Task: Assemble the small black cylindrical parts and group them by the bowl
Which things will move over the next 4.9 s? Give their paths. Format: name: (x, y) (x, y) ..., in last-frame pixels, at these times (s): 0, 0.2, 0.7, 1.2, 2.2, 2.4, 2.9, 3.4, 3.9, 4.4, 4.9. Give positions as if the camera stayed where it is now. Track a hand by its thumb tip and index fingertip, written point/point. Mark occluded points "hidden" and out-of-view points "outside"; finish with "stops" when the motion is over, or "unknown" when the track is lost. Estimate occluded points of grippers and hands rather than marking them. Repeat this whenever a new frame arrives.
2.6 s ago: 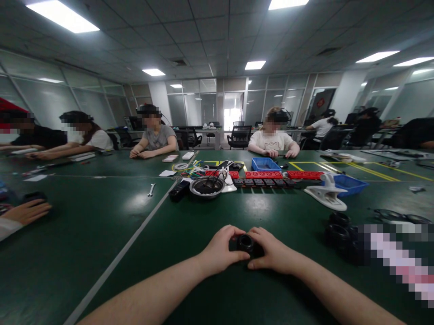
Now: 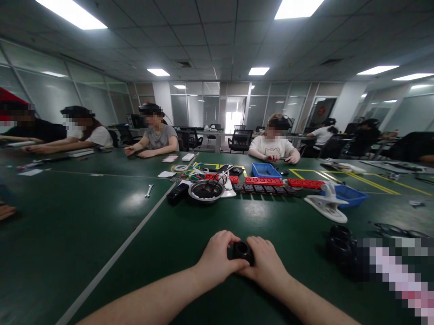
right hand: (238, 269)/(245, 254) (246, 274)/(240, 253) (239, 272)/(246, 254) (241, 270)/(247, 257) (250, 273)/(243, 256) (244, 273)/(248, 258) (250, 273)/(244, 257) (248, 273)/(241, 254) (244, 275)/(239, 251) (241, 268)/(243, 251) (241, 263)/(245, 253)

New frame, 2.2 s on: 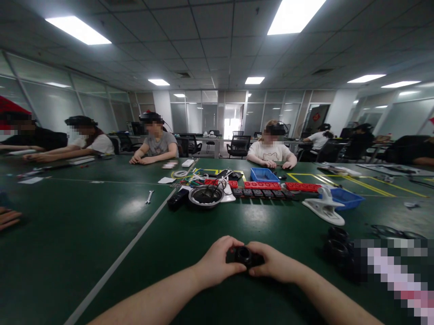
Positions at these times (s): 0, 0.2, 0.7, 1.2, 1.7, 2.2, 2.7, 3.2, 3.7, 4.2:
right hand: (250, 276)/(243, 259) (244, 276)/(248, 261) (250, 276)/(244, 260) (247, 276)/(240, 258) (244, 278)/(239, 255) (241, 272)/(242, 255) (241, 266)/(244, 256) (243, 269)/(245, 259) (241, 277)/(244, 261) (249, 276)/(244, 261)

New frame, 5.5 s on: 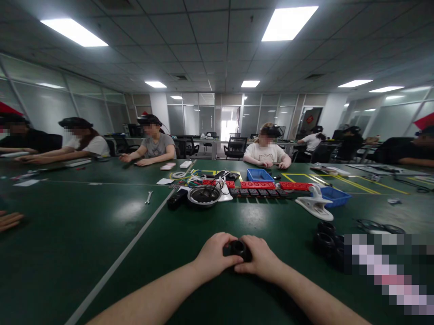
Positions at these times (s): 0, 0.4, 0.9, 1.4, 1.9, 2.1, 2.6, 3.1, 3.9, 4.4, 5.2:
right hand: (237, 272)/(239, 250) (238, 268)/(243, 256) (245, 267)/(239, 253) (237, 270)/(238, 247) (235, 263)/(243, 252) (237, 265)/(238, 247) (235, 265)/(238, 247) (235, 262)/(241, 251) (242, 268)/(240, 251) (241, 273)/(241, 253) (245, 268)/(239, 256)

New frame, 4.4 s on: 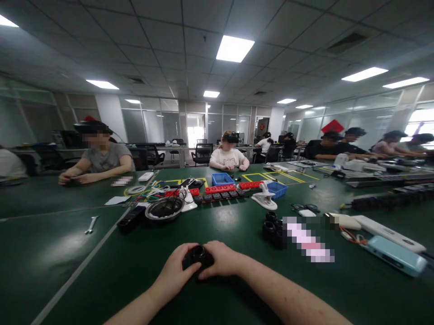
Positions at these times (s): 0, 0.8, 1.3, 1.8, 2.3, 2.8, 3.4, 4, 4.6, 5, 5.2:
left hand: (198, 263)/(200, 248) (198, 271)/(199, 253) (199, 268)/(191, 236) (200, 263)/(196, 251) (200, 266)/(200, 250) (198, 266)/(202, 247) (199, 268)/(200, 252) (199, 269)/(198, 250) (198, 262)/(197, 247) stops
right hand: (200, 279)/(202, 259) (204, 273)/(199, 262) (202, 276)/(198, 249) (197, 271)/(204, 257) (202, 274)/(203, 261) (205, 272)/(199, 260) (201, 280)/(197, 257) (196, 281)/(202, 256) (195, 272)/(205, 258) (204, 268)/(204, 259) (197, 270)/(204, 257)

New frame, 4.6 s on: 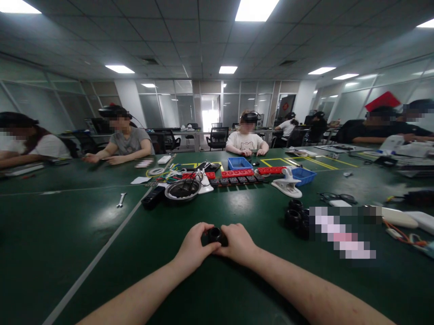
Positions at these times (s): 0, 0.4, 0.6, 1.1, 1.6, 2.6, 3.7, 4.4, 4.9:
black cylindrical plastic fitting: (214, 237) (215, 236) (215, 235) (217, 237) (215, 236) (214, 237) (216, 235) (214, 241) (215, 246)
left hand: (217, 244)/(215, 229) (215, 243)/(218, 226) (216, 241)/(216, 227) (217, 248)/(220, 230) (215, 246)/(219, 227) (216, 248)/(213, 230) (216, 242)/(217, 229) (215, 247)/(214, 231) (217, 255)/(216, 237)
right hand: (214, 252)/(223, 240) (223, 249)/(223, 241) (215, 250)/(223, 239) (222, 254)/(222, 242) (222, 252)/(218, 239) (214, 249)/(219, 237) (222, 254)/(217, 239) (215, 261)/(215, 241) (216, 263)/(220, 248)

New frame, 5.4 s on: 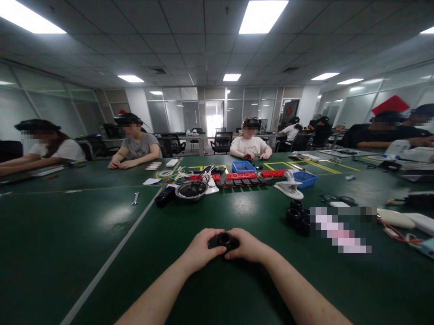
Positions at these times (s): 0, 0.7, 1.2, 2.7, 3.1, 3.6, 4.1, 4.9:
left hand: (224, 249)/(225, 232) (222, 246)/(225, 230) (222, 245)/(221, 227) (223, 250)/(224, 232) (224, 247)/(220, 231) (228, 250)/(215, 219) (229, 250)/(214, 219) (225, 243)/(223, 228)
right hand: (227, 260)/(222, 242) (230, 255)/(227, 243) (223, 260)/(224, 238) (228, 256)/(223, 225) (226, 256)/(231, 240) unknown

